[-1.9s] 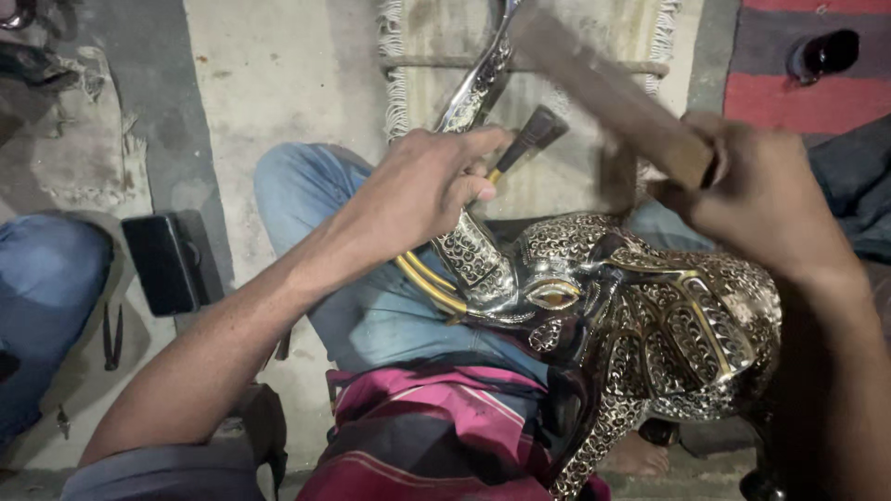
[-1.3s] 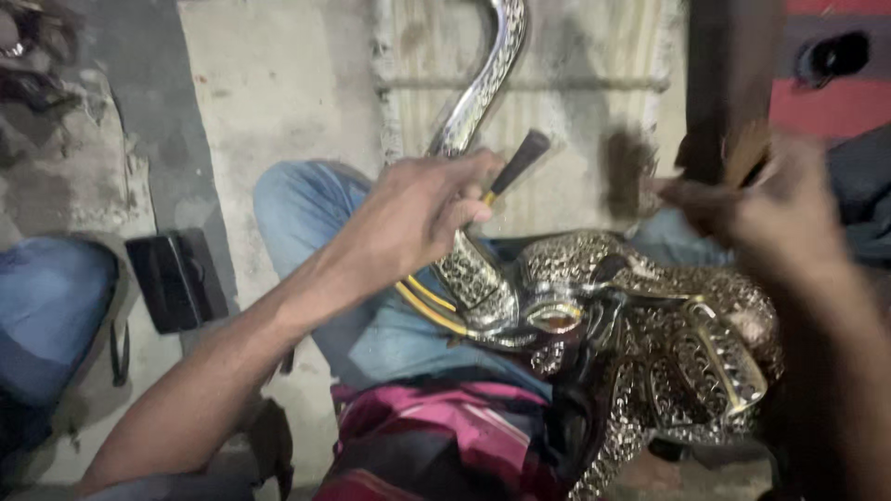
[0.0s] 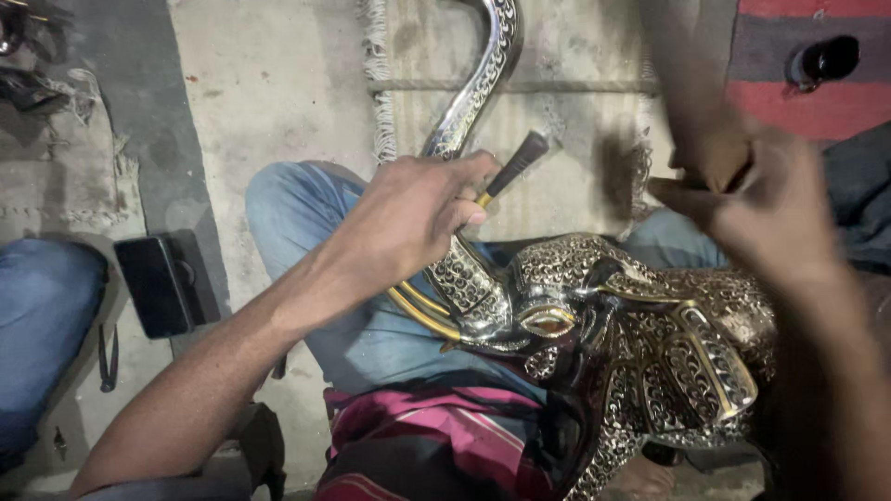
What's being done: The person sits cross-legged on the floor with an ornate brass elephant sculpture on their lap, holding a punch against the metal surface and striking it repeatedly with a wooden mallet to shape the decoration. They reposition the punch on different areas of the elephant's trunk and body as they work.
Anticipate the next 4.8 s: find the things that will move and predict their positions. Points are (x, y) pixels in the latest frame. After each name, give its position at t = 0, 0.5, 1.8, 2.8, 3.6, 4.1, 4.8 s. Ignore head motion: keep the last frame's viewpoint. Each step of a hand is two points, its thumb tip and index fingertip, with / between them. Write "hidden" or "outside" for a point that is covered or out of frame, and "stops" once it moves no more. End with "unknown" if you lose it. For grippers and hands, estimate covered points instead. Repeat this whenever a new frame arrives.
wooden mallet: (696, 97) (641, 103) (674, 98) (606, 141) (591, 138) (785, 91) (687, 79)
metal punch with yellow band: (511, 168) (509, 168) (508, 165) (507, 166) (504, 173) (498, 146) (500, 148)
left hand: (488, 211)/(497, 175) (497, 203)/(496, 176) (492, 203)/(500, 161) (485, 205)/(492, 162) (493, 197)/(497, 155) (480, 193)/(487, 146) (476, 194)/(495, 145)
right hand: (660, 198)/(688, 171) (666, 212)/(689, 167) (659, 207)/(700, 176) (667, 221)/(673, 173) (655, 239)/(659, 159) (682, 187)/(712, 160) (635, 182)/(670, 179)

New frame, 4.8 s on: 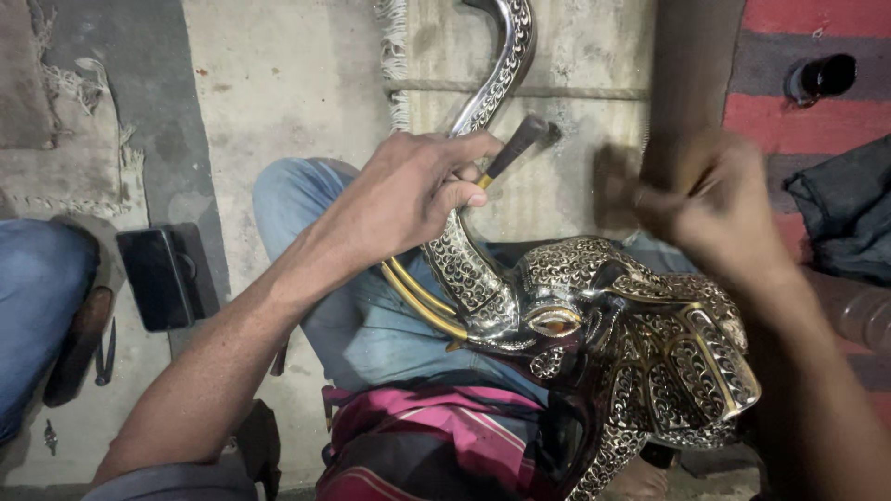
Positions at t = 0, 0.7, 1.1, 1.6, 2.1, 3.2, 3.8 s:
wooden mallet: (692, 90) (587, 106) (586, 97) (643, 132) (598, 84) (545, 59) (591, 43)
metal punch with yellow band: (510, 152) (508, 152) (504, 147) (506, 146) (454, 103) (483, 130) (484, 119)
left hand: (484, 196)/(505, 149) (485, 189)/(500, 142) (485, 183)/(498, 137) (486, 184)/(488, 140) (456, 149)/(463, 108) (472, 173)/(467, 122) (472, 167)/(469, 119)
right hand: (639, 190)/(673, 188) (651, 193)/(643, 164) (653, 186)/(645, 152) (653, 193)/(647, 173) (638, 187)/(632, 159) (636, 142)/(628, 62) (584, 111)/(610, 39)

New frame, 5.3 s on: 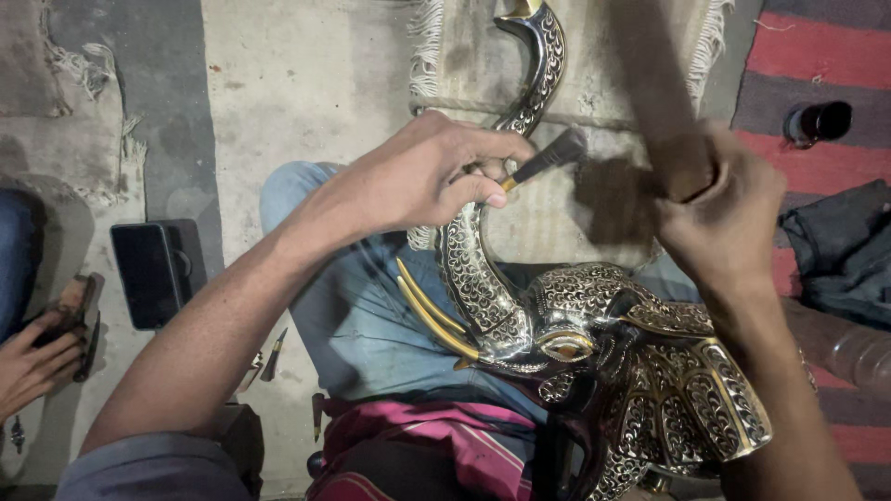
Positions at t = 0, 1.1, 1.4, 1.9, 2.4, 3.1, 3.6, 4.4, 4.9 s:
wooden mallet: (660, 95) (746, 101) (659, 175) (665, 153) (797, 156) (767, 114) (645, 176) (738, 107) (755, 119)
metal punch with yellow band: (539, 163) (538, 179) (540, 184) (540, 184) (545, 180) (539, 175) (529, 186) (539, 186) (536, 180)
left hand: (505, 196)/(531, 153) (514, 197)/(528, 173) (505, 202)/(525, 185) (496, 199)/(528, 180) (499, 203)/(526, 184) (503, 202)/(523, 178) (484, 195)/(525, 180) (492, 204)/(530, 175) (493, 199)/(516, 178)
right hand: (641, 185)/(662, 163) (637, 207)/(660, 201) (648, 230)/(672, 199) (671, 213)/(696, 209) (672, 210)/(699, 211) (660, 213)/(683, 216) (691, 245)/(708, 215) (655, 236)/(680, 221) (648, 236)/(668, 223)

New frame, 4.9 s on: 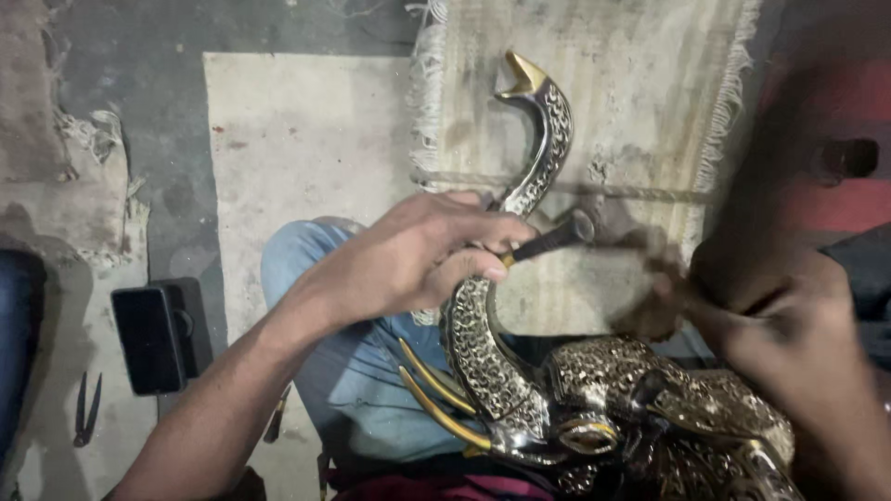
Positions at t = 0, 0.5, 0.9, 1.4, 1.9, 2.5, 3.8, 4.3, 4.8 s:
wooden mallet: (780, 174) (651, 197) (648, 200) (690, 170) (632, 190) (656, 121) (452, 115) (450, 177) (431, 123)
metal punch with yellow band: (546, 241) (541, 238) (542, 236) (544, 232) (530, 229) (438, 221) (435, 222) (447, 238) (437, 222)
left hand: (501, 264)/(524, 238) (509, 264)/(528, 235) (510, 265)/(530, 230) (493, 253)/(534, 218) (502, 244)/(516, 237) (463, 254)/(444, 237) (454, 255)/(436, 227) (455, 253)/(439, 218) (451, 257)/(433, 224)
right hand: (669, 294)/(690, 280) (707, 270)/(716, 247) (715, 267)/(729, 252) (696, 276)/(735, 231) (708, 285)/(722, 233) (662, 254)/(731, 176) (612, 208)/(544, 127) (613, 216)/(539, 142) (614, 228)/(529, 144)

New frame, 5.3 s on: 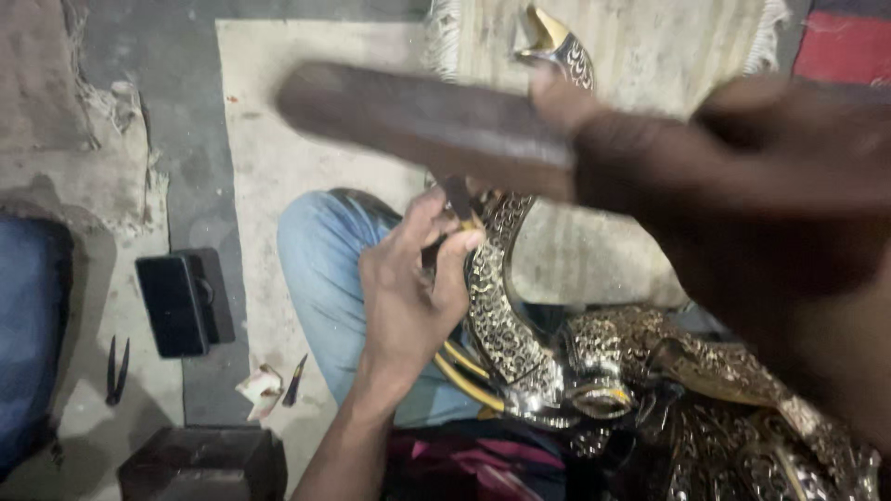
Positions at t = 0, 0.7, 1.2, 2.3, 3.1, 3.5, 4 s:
wooden mallet: (452, 128) (426, 133) (438, 130) (734, 109) (627, 154) (629, 175) (674, 137)
metal punch with yellow band: (462, 203) (466, 209) (468, 205) (517, 201) stops
left hand: (470, 224)/(453, 187) (475, 225)/(455, 194) (479, 219)/(460, 190) (499, 246)/(503, 191) (494, 248)/(499, 196) stops
right hand: (598, 188)/(549, 109) (608, 207)/(554, 114) (625, 210)/(577, 120) (665, 233)/(679, 185) (726, 214)/(742, 199) (704, 244)/(710, 208) (695, 230)/(710, 182)

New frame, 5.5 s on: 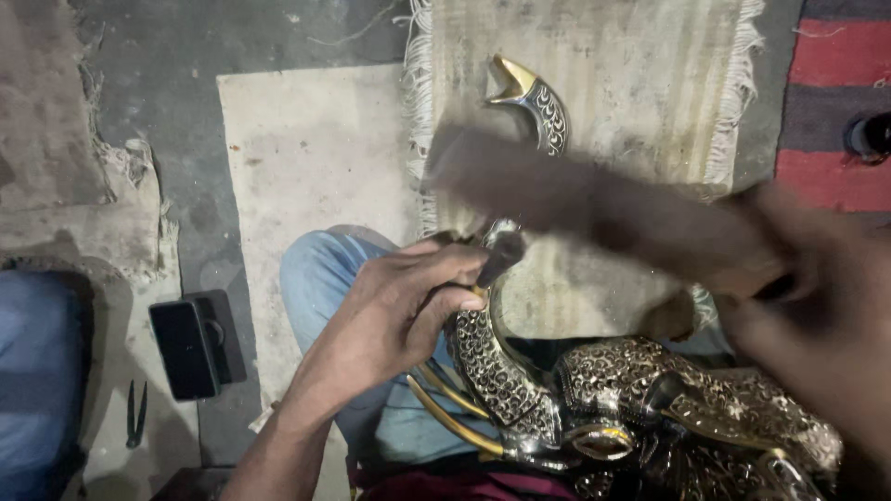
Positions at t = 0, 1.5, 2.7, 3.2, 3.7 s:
wooden mallet: (613, 212) (613, 185) (766, 151) (578, 199) (718, 151)
metal punch with yellow band: (494, 264) (474, 227) (494, 250) stops
left hand: (477, 298)/(483, 268) (472, 262)/(477, 222) (487, 293)/(477, 245) stops
right hand: (713, 295)/(700, 244) (704, 263)/(710, 229) (682, 253)/(694, 206) (701, 269)/(705, 232) (668, 267)/(679, 226)

